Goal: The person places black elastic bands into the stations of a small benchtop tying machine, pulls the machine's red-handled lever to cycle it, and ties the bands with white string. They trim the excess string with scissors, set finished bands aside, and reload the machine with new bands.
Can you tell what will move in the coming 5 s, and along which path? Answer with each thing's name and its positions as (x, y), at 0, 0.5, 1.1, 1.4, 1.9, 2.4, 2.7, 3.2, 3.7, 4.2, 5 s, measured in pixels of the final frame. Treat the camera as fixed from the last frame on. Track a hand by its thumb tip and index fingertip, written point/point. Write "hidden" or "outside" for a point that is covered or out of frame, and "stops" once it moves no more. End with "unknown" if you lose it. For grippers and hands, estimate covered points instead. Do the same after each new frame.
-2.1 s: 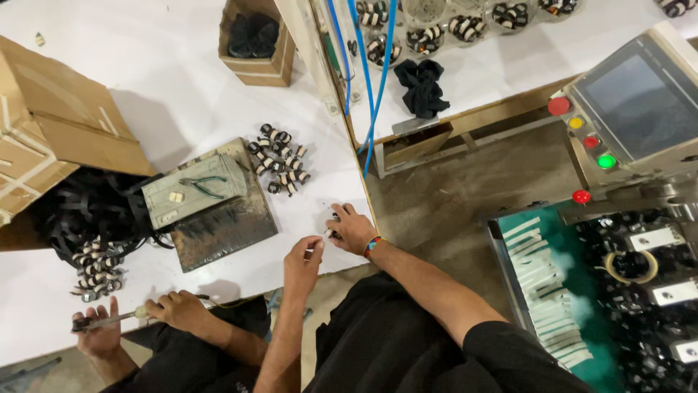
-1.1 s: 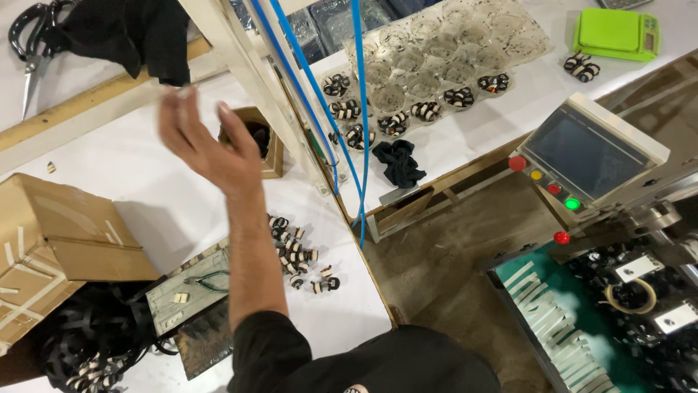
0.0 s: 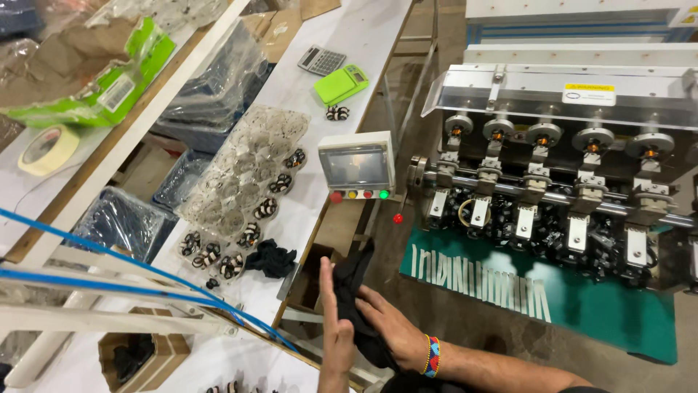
black wiping cloth: (354, 300) (515, 281) (618, 286) (595, 264) (585, 252) (525, 263) (584, 274) (558, 268) (607, 224) (574, 248) (555, 269)
left hand: (342, 324)/(324, 265) (512, 330)/(506, 275) (588, 314)/(571, 304) (543, 265)/(528, 250) (553, 245)/(543, 253) (468, 251)/(495, 217) (646, 266)/(609, 243) (558, 240)/(566, 240) (595, 288)/(584, 251) (558, 299)/(566, 291) (568, 248)/(553, 233)
right hand: (371, 337)/(359, 301) (494, 265)/(512, 228) (605, 256)/(591, 249) (618, 265)/(554, 228) (633, 293)/(542, 281) (562, 273)/(527, 257) (533, 275)/(517, 270) (519, 305)/(516, 281) (584, 269)/(576, 231) (595, 243)/(577, 250) (543, 244)/(514, 256)

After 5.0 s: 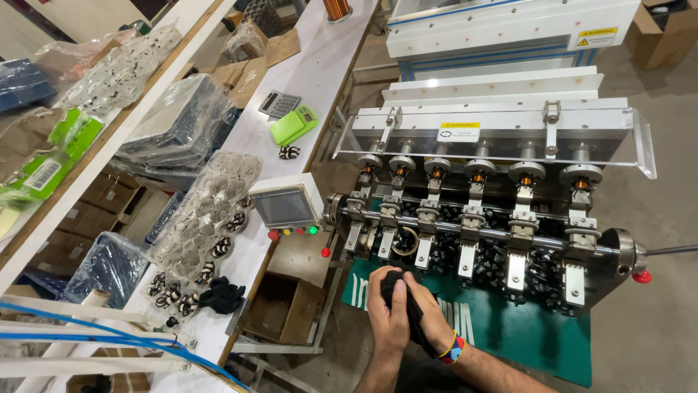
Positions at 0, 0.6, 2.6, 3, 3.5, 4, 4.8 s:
black wiping cloth: (404, 300) (352, 308) hidden hidden hidden hidden hidden
long lever with red knob: (678, 249) (678, 249) (678, 249) (678, 249) (678, 249) (678, 249) (671, 270)
rotating steel bar with six clamps: (464, 226) (464, 226) (464, 226) (464, 226) (464, 226) (464, 226) (454, 251)
left hand: (400, 283)/(395, 268) (338, 286)/(349, 292) outside (181, 278)/(184, 269) (354, 345)/(344, 350) (333, 266)/(337, 279) (334, 233)/(344, 244)
right hand: (412, 274)/(392, 286) (370, 346)/(348, 302) (400, 338)/(414, 346) (406, 349)/(429, 354) (450, 361)/(457, 373) (589, 363)/(584, 373) (655, 244)/(686, 259)

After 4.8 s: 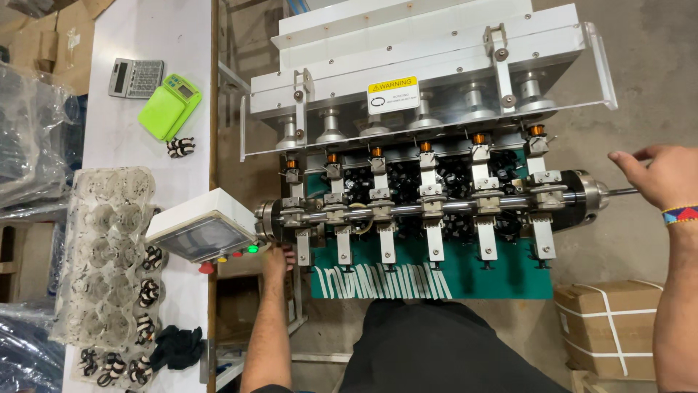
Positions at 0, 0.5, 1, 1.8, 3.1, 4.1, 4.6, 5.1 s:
black-handled scissors: hidden hidden hidden hidden hidden (431, 264) (401, 280) (389, 288)
long lever with red knob: (643, 189) (624, 193) (610, 199) (661, 192) stops
short locking lever with red knob: (275, 255) (275, 253) (282, 255) (281, 267) stops
left hand: (277, 233)/(293, 239) (277, 239)/(290, 246) (281, 237)/(297, 250) (248, 245)/(271, 240) (370, 315)/(372, 321) (369, 306)/(367, 310) (350, 310)/(350, 311) (343, 306)/(341, 305)
right hand: (612, 152)/(638, 158) (616, 158)/(615, 176) (621, 193)/(604, 204) (596, 178)/(582, 175) (490, 217)/(499, 196) (436, 274)/(441, 261) (403, 290)/(407, 276) (389, 297)/(393, 282)

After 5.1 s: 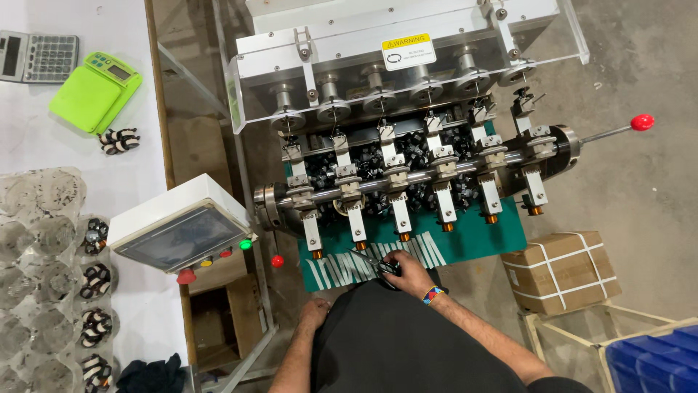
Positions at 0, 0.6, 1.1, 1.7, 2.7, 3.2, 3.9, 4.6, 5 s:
black-handled scissors: (384, 265) (376, 265) (381, 268) (388, 273) (577, 134) (572, 143) (606, 159) (545, 172) (564, 188)
left hand: (336, 295)/(332, 296) (331, 302)/(332, 305) (333, 298)/(332, 299) (342, 300)/(342, 309) (511, 124)/(495, 129) (515, 110)/(508, 111) (528, 125)/(517, 126) (481, 125)/(476, 126) (485, 132)/(483, 132)
right hand: (385, 274)/(387, 259) (377, 276)/(379, 261) (380, 277)/(383, 262) (391, 283)/(391, 268) (585, 151)/(577, 121) (584, 151)/(570, 128) (621, 169)/(600, 146) (554, 184)/(534, 160) (582, 198)/(555, 176)

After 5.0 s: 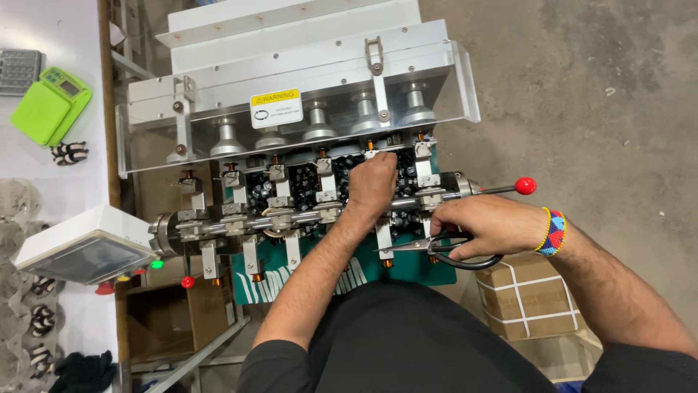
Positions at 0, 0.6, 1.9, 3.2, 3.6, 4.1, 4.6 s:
black-handled scissors: (438, 246) (350, 200) (318, 229) (281, 256) (254, 245) (214, 224) (315, 321)
left hand: (392, 167)/(390, 167) (321, 175)/(315, 177) (272, 174)/(267, 173) (247, 192)/(245, 196) (212, 190)/(218, 188) (175, 188)/(171, 190) (207, 198)/(205, 198)
right hand: (452, 259)/(433, 231) (365, 215)/(358, 185) (330, 243)/(317, 217) (291, 271)/(278, 241) (262, 261)/(256, 228) (222, 235)/(220, 210) (323, 332)/(320, 313)

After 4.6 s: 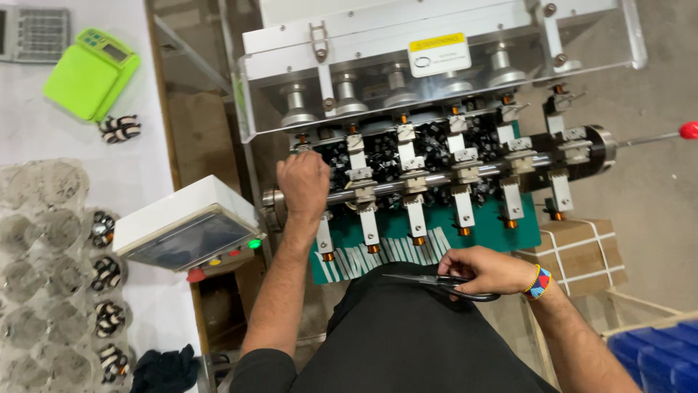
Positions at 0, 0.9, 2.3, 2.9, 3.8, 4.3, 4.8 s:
copper-wound black bobbin: (558, 215) (558, 215) (558, 215) (538, 214) (458, 249) (453, 263) (446, 244)
left hand: (322, 161)/(319, 162) (358, 147)/(342, 149) (556, 212)/(564, 203) (523, 221)/(521, 225) (447, 258)/(444, 237) (445, 267)/(442, 250) (441, 251)/(430, 237)
right hand: (457, 292)/(446, 275) (494, 198)/(498, 186) (531, 239)/(529, 232) (538, 213)/(519, 214) (465, 245)/(463, 268) (465, 258)/(462, 257) (464, 266)/(458, 259)

